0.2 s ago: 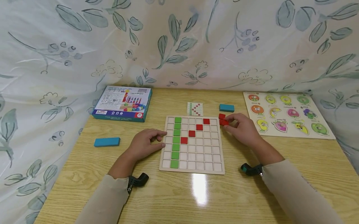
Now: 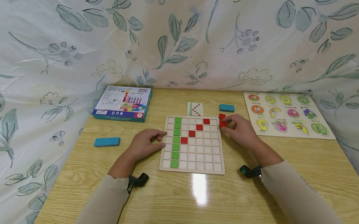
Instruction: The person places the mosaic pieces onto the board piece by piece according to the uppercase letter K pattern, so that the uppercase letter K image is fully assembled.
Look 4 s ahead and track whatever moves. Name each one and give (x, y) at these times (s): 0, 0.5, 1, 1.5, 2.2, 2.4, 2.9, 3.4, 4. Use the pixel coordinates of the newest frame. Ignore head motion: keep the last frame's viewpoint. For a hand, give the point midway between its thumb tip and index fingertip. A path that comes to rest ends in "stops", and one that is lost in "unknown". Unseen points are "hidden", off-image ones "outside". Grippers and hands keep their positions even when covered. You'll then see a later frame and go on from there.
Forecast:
red square mosaic tile: (223, 124) (216, 129) (211, 133) (205, 136) (196, 142) (194, 144) (192, 148) stops
right hand: (224, 125) (217, 130) (211, 134) (205, 138) (196, 144) (194, 146) (193, 150) stops

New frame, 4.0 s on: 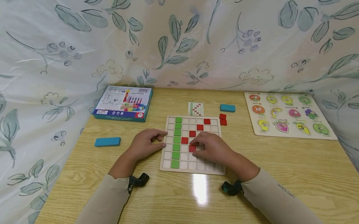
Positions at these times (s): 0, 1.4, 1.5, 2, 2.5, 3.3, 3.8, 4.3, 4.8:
red square mosaic tile: (223, 123) (223, 123) (223, 123) (223, 122) (224, 124) (224, 126) (224, 131) (216, 137) (208, 146)
right hand: (193, 151) (221, 125) (223, 124) (225, 123) (226, 124) (226, 126) (224, 131) (215, 138) (207, 147)

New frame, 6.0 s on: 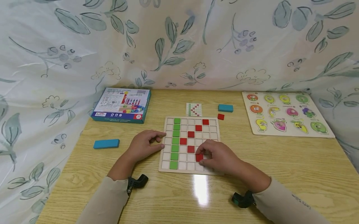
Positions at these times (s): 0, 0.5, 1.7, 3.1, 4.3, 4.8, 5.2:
red square mosaic tile: (221, 116) (221, 116) (221, 116) (221, 116) (223, 121) (226, 126) (222, 137)
right hand: (199, 160) (199, 161) (206, 147) (222, 118) (224, 121) (227, 126) (222, 138)

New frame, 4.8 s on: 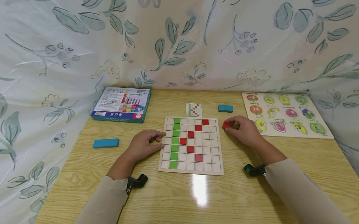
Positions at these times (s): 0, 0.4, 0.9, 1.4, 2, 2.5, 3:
red square mosaic tile: (226, 126) (222, 137) (212, 157) (208, 164) (208, 167) (208, 167) hidden
right hand: (227, 126) (221, 138) (213, 158) (209, 166) (209, 168) (209, 170) unknown

